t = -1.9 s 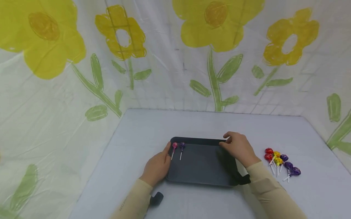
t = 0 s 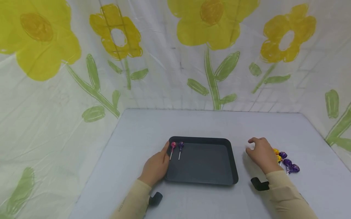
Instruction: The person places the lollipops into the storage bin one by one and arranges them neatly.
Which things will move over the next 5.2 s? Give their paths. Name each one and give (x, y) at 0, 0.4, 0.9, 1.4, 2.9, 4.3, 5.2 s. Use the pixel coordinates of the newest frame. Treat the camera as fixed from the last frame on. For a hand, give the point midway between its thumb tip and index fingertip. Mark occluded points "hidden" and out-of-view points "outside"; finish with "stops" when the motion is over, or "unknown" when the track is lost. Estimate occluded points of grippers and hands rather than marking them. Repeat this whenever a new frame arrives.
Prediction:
red lollipop: hidden hidden hidden hidden (262, 151) (250, 145) (235, 139)
right hand: (248, 147) (254, 148) (259, 150) (266, 149) (261, 154) (248, 145) (232, 136)

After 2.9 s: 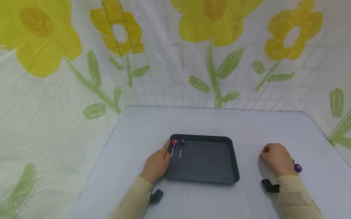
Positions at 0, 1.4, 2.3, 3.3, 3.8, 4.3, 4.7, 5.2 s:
red lollipop: (264, 150) (252, 144) (238, 137) (214, 137) (207, 140) (203, 142) (200, 142) (198, 142)
right hand: (262, 153) (250, 144) (233, 135) (210, 136) (203, 139) (200, 141) (197, 141) (196, 141)

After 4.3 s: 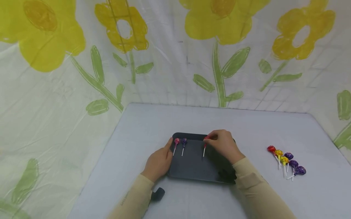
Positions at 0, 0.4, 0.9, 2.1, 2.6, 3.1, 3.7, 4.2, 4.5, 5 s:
red lollipop: (206, 142) (203, 141) (201, 141) (195, 144) stops
right hand: (203, 141) (200, 140) (199, 140) (193, 142) (190, 143) (190, 142) (190, 142) (192, 141) (192, 141) (195, 137)

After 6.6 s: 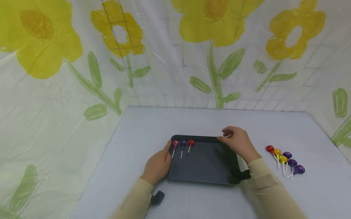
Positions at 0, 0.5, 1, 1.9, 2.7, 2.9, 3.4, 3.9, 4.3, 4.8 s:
red lollipop: (270, 150) (270, 150) (270, 150) (270, 150) (270, 150) (271, 149) (270, 149) (262, 144) (253, 140) (241, 140)
right hand: (218, 135) (225, 137) (232, 140) (259, 144) (269, 148) (268, 148) (268, 149) (259, 143) (249, 139) (237, 137)

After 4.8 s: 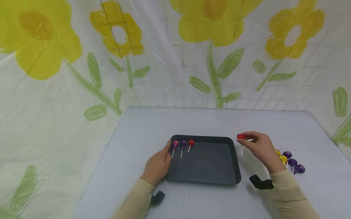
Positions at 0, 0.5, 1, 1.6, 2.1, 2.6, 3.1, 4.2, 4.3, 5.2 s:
red lollipop: (241, 139) (231, 139) (220, 137) (213, 138) (209, 138) (205, 140) (204, 141) (200, 145) stops
right hand: (237, 137) (227, 137) (217, 136) (209, 137) (206, 137) (202, 139) (201, 141) (198, 145) stops

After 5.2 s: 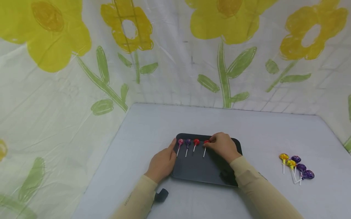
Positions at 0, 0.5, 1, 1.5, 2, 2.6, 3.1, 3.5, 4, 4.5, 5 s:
right hand: (205, 144) (205, 143) (206, 142) (210, 139) (215, 137) (224, 137) (230, 136) (235, 136) (241, 137) (248, 140) (254, 141)

